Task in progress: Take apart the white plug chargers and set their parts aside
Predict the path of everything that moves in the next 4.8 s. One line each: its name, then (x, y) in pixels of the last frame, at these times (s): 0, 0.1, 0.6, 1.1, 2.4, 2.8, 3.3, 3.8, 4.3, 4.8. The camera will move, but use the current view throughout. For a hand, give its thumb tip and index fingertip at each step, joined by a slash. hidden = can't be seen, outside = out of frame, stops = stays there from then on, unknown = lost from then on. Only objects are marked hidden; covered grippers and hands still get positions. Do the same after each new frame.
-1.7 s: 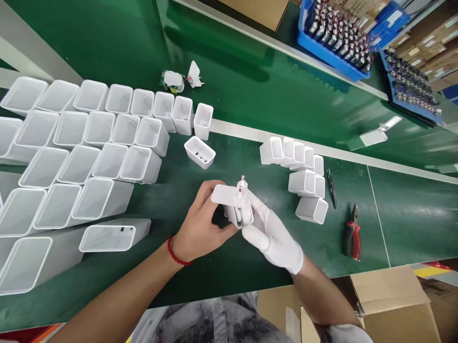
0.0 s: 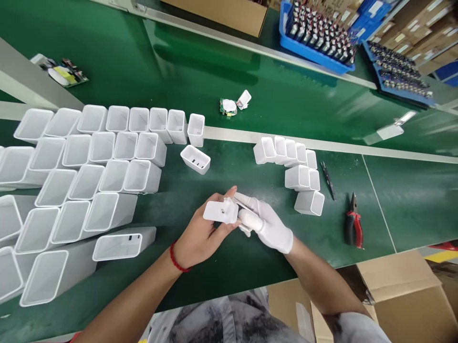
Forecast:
white plug charger: (232, 212) (233, 213) (244, 203) (268, 198) (243, 193) (277, 87) (360, 117) stops
white charger shell: (195, 159) (195, 159) (195, 159) (195, 159) (195, 159) (195, 159) (201, 169) (219, 189) (225, 199) (225, 204)
charger circuit board with plug cap: (230, 107) (230, 107) (230, 107) (230, 107) (230, 107) (230, 107) (319, 104) (332, 111) (246, 209) (237, 206)
left hand: (248, 219)/(249, 191) (247, 219)/(250, 193) (242, 219)/(244, 191) (239, 220)/(247, 204) (216, 197)/(218, 189) (225, 198)/(226, 184) (216, 185)/(218, 180) (236, 199)/(226, 173) (236, 215)/(237, 184) (243, 217)/(243, 189)
right hand: (252, 214)/(232, 204) (251, 215)/(231, 204) (261, 210)/(252, 182) (289, 193)/(265, 177) (260, 205)/(256, 198) (299, 103)/(302, 88) (323, 115)/(325, 107) (330, 134)/(333, 110) (272, 225)/(252, 193) (266, 216)/(251, 193)

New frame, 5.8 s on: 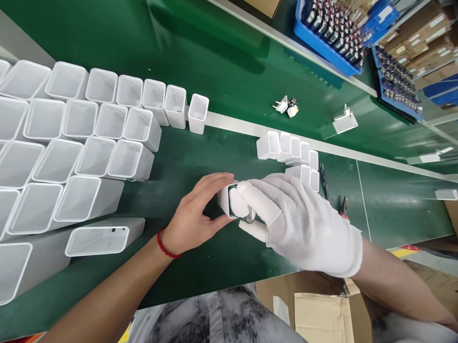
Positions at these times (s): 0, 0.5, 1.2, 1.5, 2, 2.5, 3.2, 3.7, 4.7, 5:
white charger shell: (228, 200) (226, 201) (216, 194) (217, 203) (197, 208) (202, 205) (231, 204) (232, 211) stops
charger circuit board with plug cap: (240, 201) (238, 204) (228, 194) (237, 201) (213, 196) (219, 186) (227, 194) (222, 205) (224, 211) (226, 203)
charger circuit board with plug cap: (291, 109) (291, 109) (291, 109) (313, 100) (208, 144) (214, 161) stops
left hand: (246, 214)/(248, 184) (243, 212)/(248, 186) (232, 202)/(236, 181) (237, 198)/(244, 178) (205, 194)/(227, 180) (216, 203)/(227, 175) (237, 212)/(239, 189) (240, 225)/(247, 196) (234, 218)/(249, 193) (232, 211)/(242, 191)
right hand: (262, 213)/(251, 191) (264, 212)/(248, 190) (322, 118)/(332, 105) (329, 111)/(333, 109) (231, 151)/(228, 129) (235, 236)/(221, 190) (246, 227)/(240, 187) (247, 227)/(239, 197) (239, 225)/(237, 219) (240, 219)/(238, 226)

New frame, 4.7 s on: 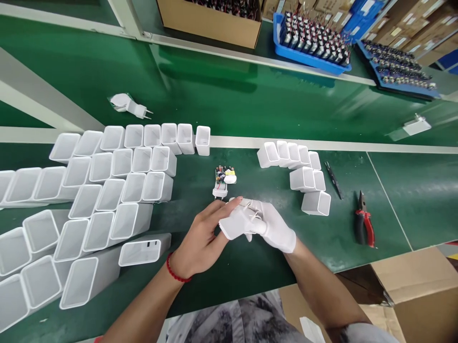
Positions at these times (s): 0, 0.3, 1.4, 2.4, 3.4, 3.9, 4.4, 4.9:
white charger shell: (242, 222) (242, 219) (239, 112) (344, 124) stops
white charger shell: (144, 250) (144, 250) (144, 250) (144, 250) (212, 231) (244, 210) stops
charger circuit board with plug cap: (123, 103) (123, 103) (123, 103) (187, 135) (275, 229) (261, 212) (257, 213) (256, 213)
left hand: (245, 225)/(254, 202) (242, 219)/(249, 200) (226, 199)/(234, 188) (232, 228)/(234, 208) (230, 250)/(235, 250) (258, 220)/(257, 186) (257, 221)/(262, 191) (258, 223)/(261, 190)
right hand: (248, 229)/(248, 226) (248, 224)/(250, 232) (247, 102)/(256, 102) (219, 145)/(220, 118) (294, 247)/(291, 199) (273, 224)/(278, 199) (270, 223)/(273, 203) (268, 223)/(270, 205)

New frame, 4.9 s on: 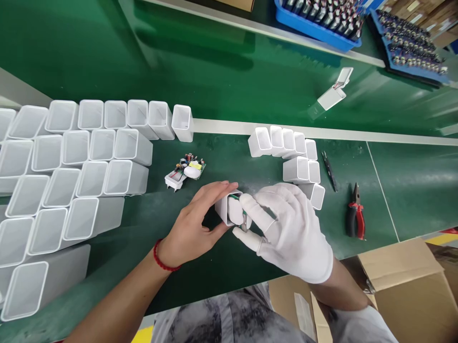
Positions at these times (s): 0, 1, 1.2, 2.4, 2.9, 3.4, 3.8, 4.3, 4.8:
white charger shell: (227, 209) (222, 211) (217, 206) (224, 214) (225, 213) (225, 209) (228, 211) stops
left hand: (241, 219)/(243, 184) (237, 221)/(245, 189) (232, 219)/(245, 193) (242, 228)/(246, 192) (243, 227)/(246, 192) (244, 225)/(232, 183) (239, 229)/(238, 185) (236, 214)/(237, 186) (238, 218)/(243, 192)
right hand: (251, 222)/(253, 200) (243, 221)/(243, 198) (254, 230)/(255, 206) (262, 228)/(255, 214) (260, 228)/(255, 215) (272, 215)/(297, 159) (240, 221)/(234, 193) (239, 226)/(234, 205) (242, 226)/(231, 205)

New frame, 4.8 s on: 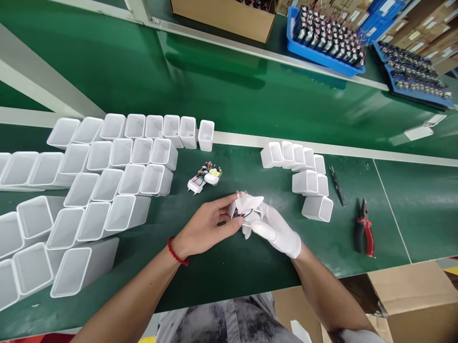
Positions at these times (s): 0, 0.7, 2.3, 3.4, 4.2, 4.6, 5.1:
white charger shell: (248, 214) (248, 225) (265, 190) (251, 116) (303, 114) stops
white charger shell: (206, 134) (206, 134) (206, 134) (206, 134) (206, 134) (206, 134) (218, 144)
charger circuit board with plug cap: (248, 209) (248, 220) hidden hidden hidden hidden hidden
left hand: (256, 222)/(258, 199) (254, 225)/(256, 201) (220, 201)/(222, 188) (220, 192)/(216, 171) (209, 192)/(202, 167) (222, 154)/(220, 135) (226, 151)/(228, 152)
right hand: (262, 228)/(248, 210) (259, 230)/(247, 207) (284, 181)/(267, 177) (260, 104)/(265, 99) (232, 182)/(212, 177) (207, 95)/(207, 80) unknown

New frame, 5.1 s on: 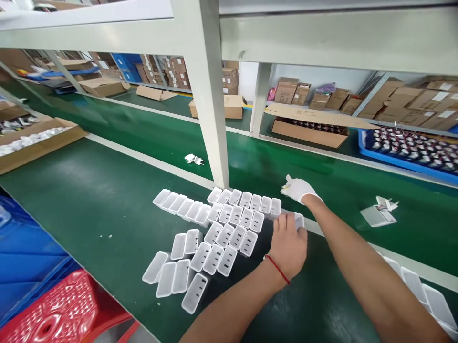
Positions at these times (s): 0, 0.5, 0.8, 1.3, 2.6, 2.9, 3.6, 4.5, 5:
white charger shell: (298, 222) (329, 276) (326, 301) (327, 309) (325, 312) (324, 313) (323, 295) (337, 317) (340, 318)
charger circuit board with plug cap: (295, 212) hidden outside (410, 332) hidden (345, 323) (338, 294) (339, 305) (348, 313)
left hand: (312, 237)/(312, 236) (358, 316)/(356, 290) outside/(349, 299) outside/(349, 319) outside/(355, 302) outside/(356, 304) (365, 340)/(345, 277) (351, 321)/(352, 300) (350, 325)/(357, 301)

